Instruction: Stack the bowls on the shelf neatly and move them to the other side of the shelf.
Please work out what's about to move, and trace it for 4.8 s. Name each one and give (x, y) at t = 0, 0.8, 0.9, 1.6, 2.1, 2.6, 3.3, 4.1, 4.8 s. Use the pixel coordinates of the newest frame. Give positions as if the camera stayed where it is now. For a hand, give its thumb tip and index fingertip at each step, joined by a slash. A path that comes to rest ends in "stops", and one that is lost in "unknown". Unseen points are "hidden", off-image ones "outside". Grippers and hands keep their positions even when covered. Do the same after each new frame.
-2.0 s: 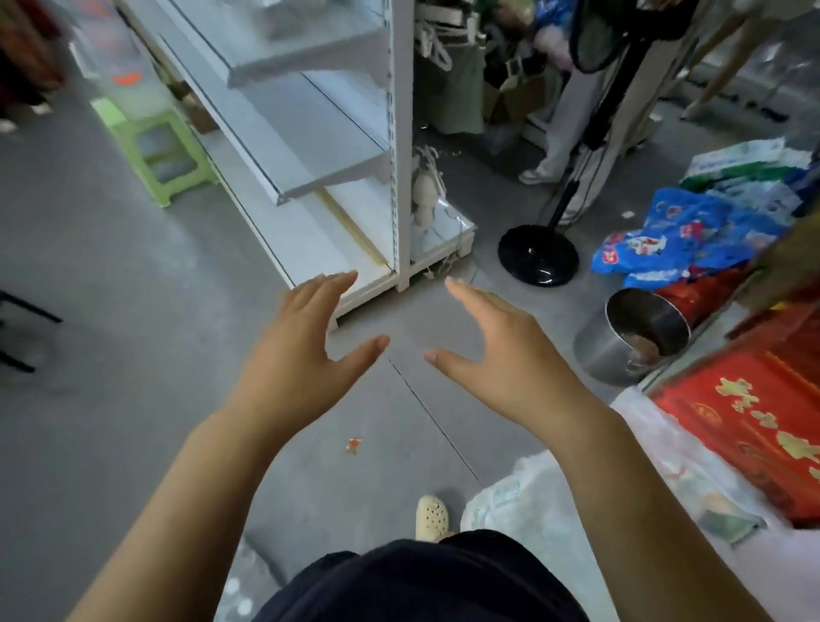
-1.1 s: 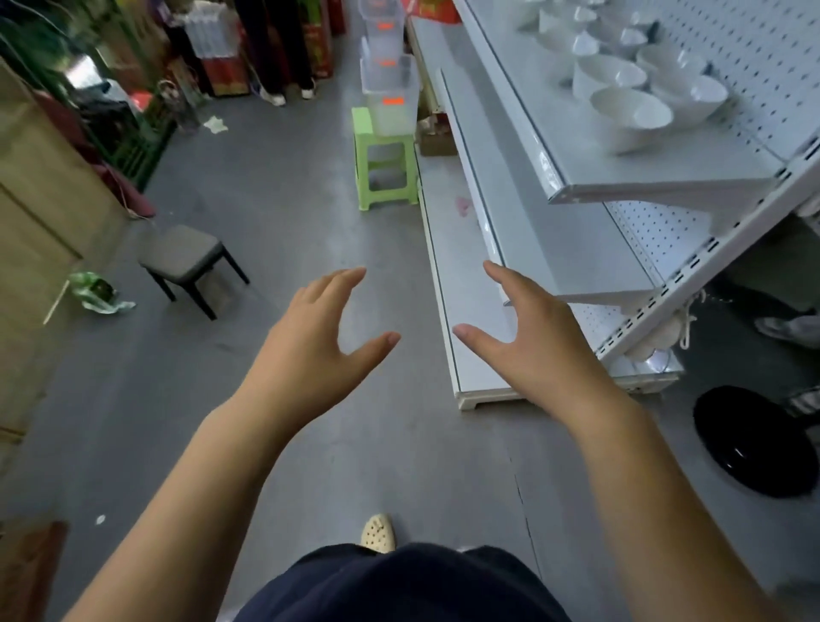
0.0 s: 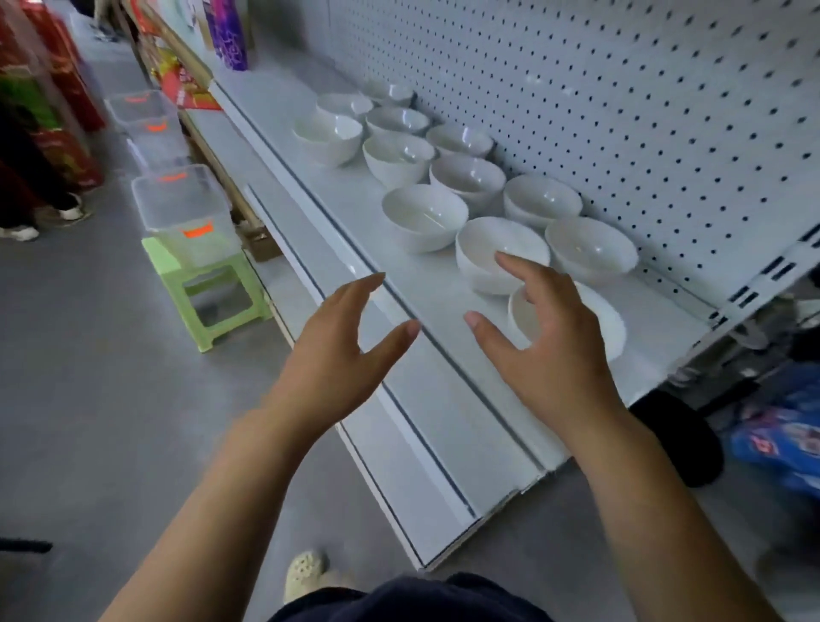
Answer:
white ceramic bowl: (571, 323) (561, 323) (563, 324) (566, 259) (520, 260) (515, 266) (509, 261) (508, 264) (487, 283)
white ceramic bowl: (501, 254) (497, 251) (497, 252) (497, 276) (474, 291) stops
white ceramic bowl: (591, 250) (591, 250) (591, 250) (591, 250) (591, 250) (591, 250) (590, 250) (578, 217) (513, 249)
left hand: (418, 321)/(383, 267) (477, 245)/(479, 236) (475, 247)/(480, 241) (464, 252)/(487, 245) (453, 233)/(489, 240) (470, 244)/(485, 228) (485, 295)/(488, 222) (486, 291)/(485, 219) (480, 278)/(474, 214)
right hand: (470, 320)/(495, 262) (497, 321)/(637, 311) (499, 315)/(636, 313) (495, 247)/(637, 249) (468, 257)/(577, 239) (510, 247)/(596, 251) (570, 268)/(614, 249) (572, 240)/(613, 217) (501, 269)/(549, 231)

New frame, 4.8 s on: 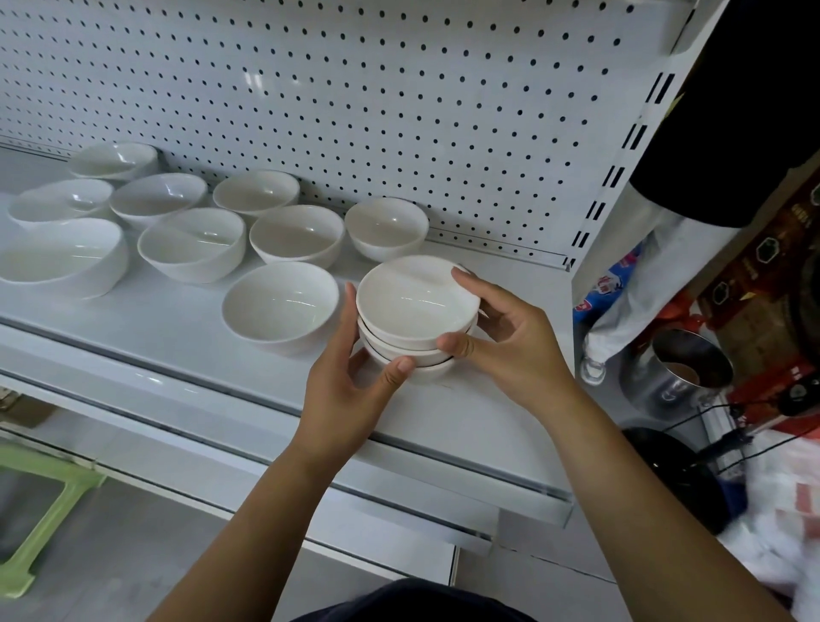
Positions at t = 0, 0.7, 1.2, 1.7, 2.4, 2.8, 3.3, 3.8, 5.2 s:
white ceramic bowl: (416, 304) (416, 307) (416, 306) (416, 308) (412, 307) (415, 306) (417, 307) (429, 318) (411, 345)
white ceramic bowl: (281, 307) (281, 307) (281, 307) (281, 307) (281, 307) (281, 307) (281, 306) (387, 251) (426, 286)
left hand: (406, 355)/(353, 285) (338, 351)/(311, 331) (304, 342)/(255, 317) (307, 344)/(259, 322) (381, 328)/(370, 288) (304, 338)/(272, 324) (298, 342)/(273, 333) (375, 294)/(354, 279) (370, 299)/(384, 270)
right hand: (436, 345)/(448, 275) (424, 357)/(467, 266) (394, 374)/(460, 274) (391, 382)/(462, 273) (402, 379)/(452, 280) (395, 378)/(460, 276) (400, 381)/(454, 281) (410, 377)/(453, 283) (406, 382)/(454, 297)

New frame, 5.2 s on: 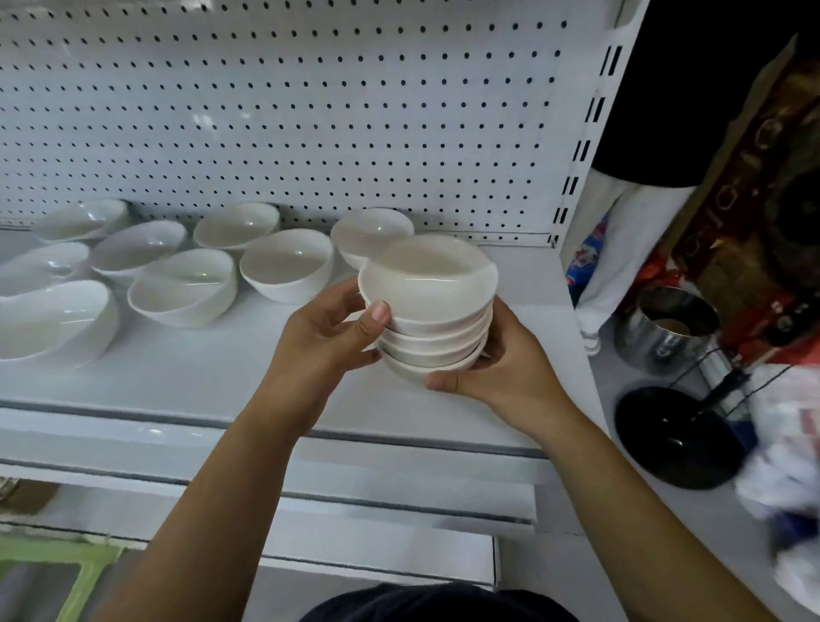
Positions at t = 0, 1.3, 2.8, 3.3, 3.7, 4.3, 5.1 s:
white ceramic bowl: (432, 359) outside hidden hidden hidden hidden hidden
white ceramic bowl: (430, 375) outside hidden hidden hidden hidden hidden

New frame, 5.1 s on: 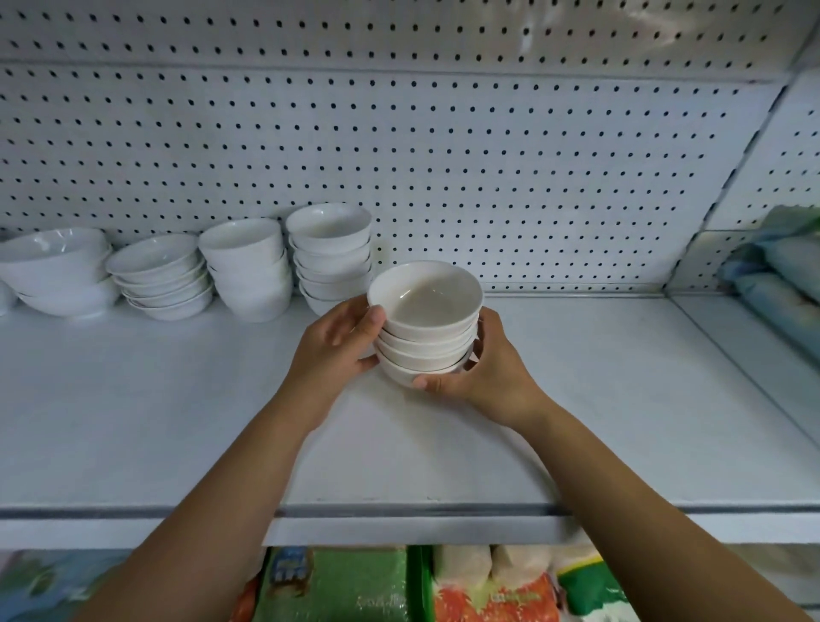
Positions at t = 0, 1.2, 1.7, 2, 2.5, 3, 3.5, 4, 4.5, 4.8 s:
white ceramic bowl: (424, 363) (429, 291) (425, 293) (425, 293) hidden hidden hidden hidden hidden hidden
white ceramic bowl: (422, 377) (428, 305) (426, 311) (426, 311) hidden hidden hidden hidden hidden hidden
white ceramic bowl: (425, 349) (429, 278) (424, 279) (424, 279) hidden hidden hidden hidden hidden hidden
white ceramic bowl: (424, 300) (430, 246) (425, 251) (425, 251) hidden hidden hidden hidden hidden hidden
left hand: (380, 311)/(381, 298) (373, 357)/(347, 335) (316, 409)/(294, 361) (101, 592)/(53, 534) unknown
right hand: (417, 385)/(457, 309) (413, 308)/(462, 265) (378, 398)/(407, 321) (178, 539)/(206, 415) unknown

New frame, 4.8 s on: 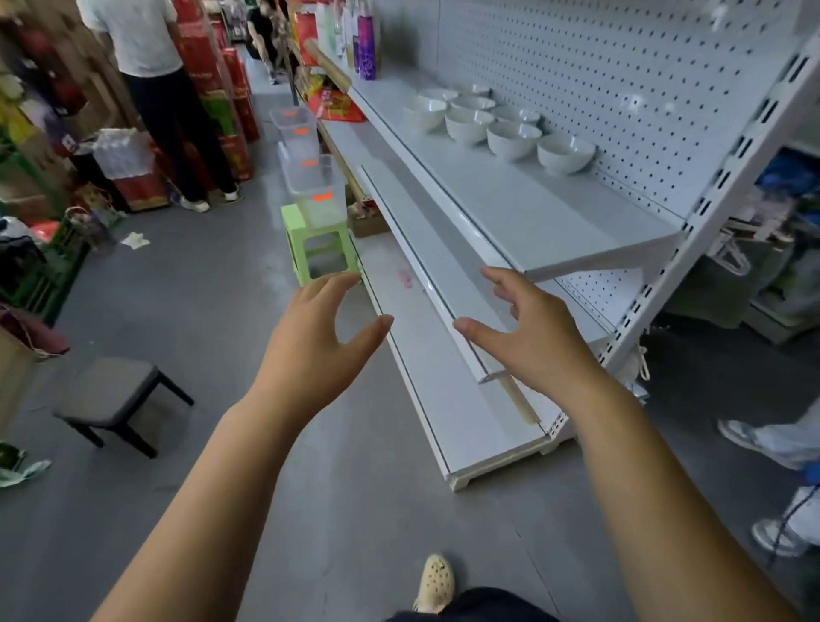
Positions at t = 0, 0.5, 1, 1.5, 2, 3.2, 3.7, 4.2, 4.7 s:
white ceramic bowl: (565, 154) (565, 154) (565, 154) (565, 154) (564, 152) (515, 129) (511, 123) (510, 126) (505, 138)
white ceramic bowl: (469, 126) (469, 126) (469, 126) (469, 126) (469, 126) (465, 123) (464, 104) (512, 98) (515, 114)
left hand: (387, 317)/(360, 270) (408, 203)/(390, 178) (411, 137)/(410, 119) (460, 133)/(447, 115) (467, 132)/(456, 120) (460, 130)/(455, 124) (457, 117)/(450, 109) (495, 103)/(490, 94) (500, 122)/(498, 104)
right hand: (461, 320)/(482, 265) (455, 208)/(474, 178) (448, 154)/(478, 138) (506, 151)/(546, 148) (541, 160)/(560, 162) (502, 137)/(527, 127) (499, 128)/(534, 116) (510, 132)/(526, 108) (510, 121)/(536, 115)

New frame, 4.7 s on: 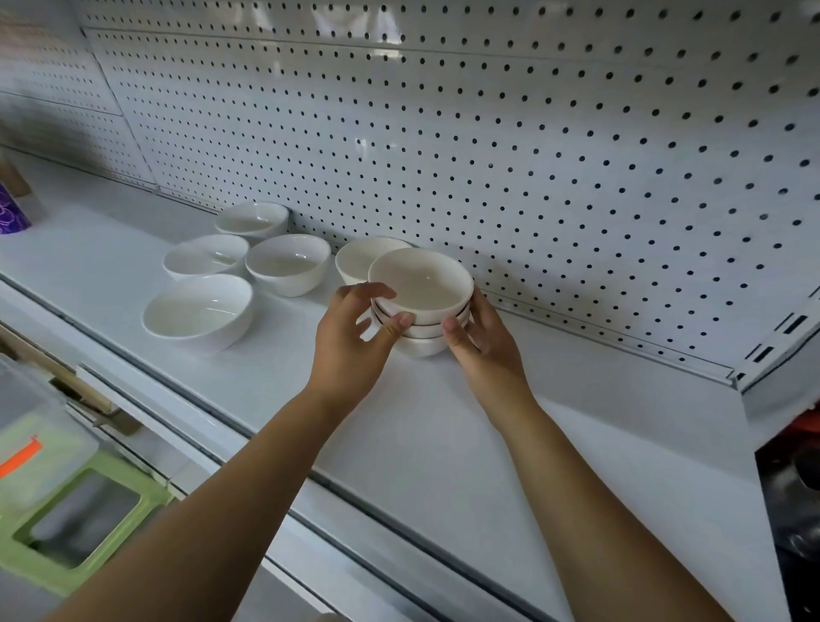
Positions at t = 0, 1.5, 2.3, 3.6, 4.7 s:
white ceramic bowl: (423, 330) (478, 325) (480, 327) (451, 364) outside
white ceramic bowl: (422, 346) (470, 341) (471, 343) (432, 376) outside
white ceramic bowl: (420, 286) (484, 289) (489, 300) (463, 350) outside
white ceramic bowl: (363, 259) (374, 266) (464, 251) (463, 302) hidden
left hand: (408, 313)/(397, 290) (376, 287)/(363, 277) (434, 275)/(424, 262) (423, 302)/(439, 283) outside
right hand: (438, 316)/(457, 278) (464, 316)/(522, 271) (471, 314)/(528, 274) (440, 386)/(509, 323) unknown

